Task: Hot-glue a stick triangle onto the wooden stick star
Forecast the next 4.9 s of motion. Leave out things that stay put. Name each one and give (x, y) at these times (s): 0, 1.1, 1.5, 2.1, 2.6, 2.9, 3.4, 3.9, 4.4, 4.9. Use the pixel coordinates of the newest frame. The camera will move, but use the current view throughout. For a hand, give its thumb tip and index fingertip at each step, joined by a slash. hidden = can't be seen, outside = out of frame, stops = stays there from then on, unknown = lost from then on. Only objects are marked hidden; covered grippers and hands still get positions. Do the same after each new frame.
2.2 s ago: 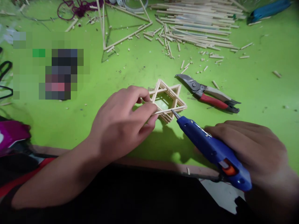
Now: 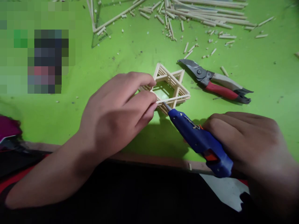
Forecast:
blue hot glue gun: (200, 141) (199, 140) (198, 140) (197, 141) (197, 139) (196, 140) (211, 134) (237, 113) (237, 112) (240, 111)
left hand: (152, 107)/(158, 102) (153, 108)/(161, 102) (153, 106)/(161, 102) (152, 107)/(160, 102) (151, 106)/(159, 102) (153, 107)/(161, 101) (150, 107)/(151, 100) (150, 110)/(159, 97) (152, 110)/(161, 100) (150, 109)/(159, 91)
right hand: (202, 130)/(209, 139) (209, 126)/(206, 133) (209, 127)/(207, 135) (210, 128)/(204, 131) (209, 127)/(205, 134) (209, 127)/(205, 133) (210, 129)/(209, 128) (210, 118)/(220, 105) (212, 117)/(222, 107) (212, 119)/(223, 106)

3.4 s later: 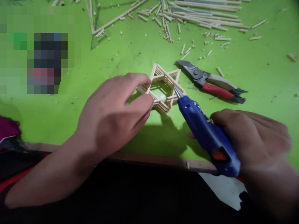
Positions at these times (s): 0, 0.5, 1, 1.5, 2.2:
blue hot glue gun: (207, 133) (231, 112) (230, 111) (234, 110) (235, 109)
left hand: (148, 107)/(149, 100) (148, 110)/(157, 97) (150, 110)/(159, 100) (148, 109)/(156, 92) (147, 110)/(158, 98)
right hand: (206, 128)/(205, 127) (206, 117)/(215, 104) (208, 117)/(216, 106) (208, 118)/(218, 105) (208, 116)/(219, 104)

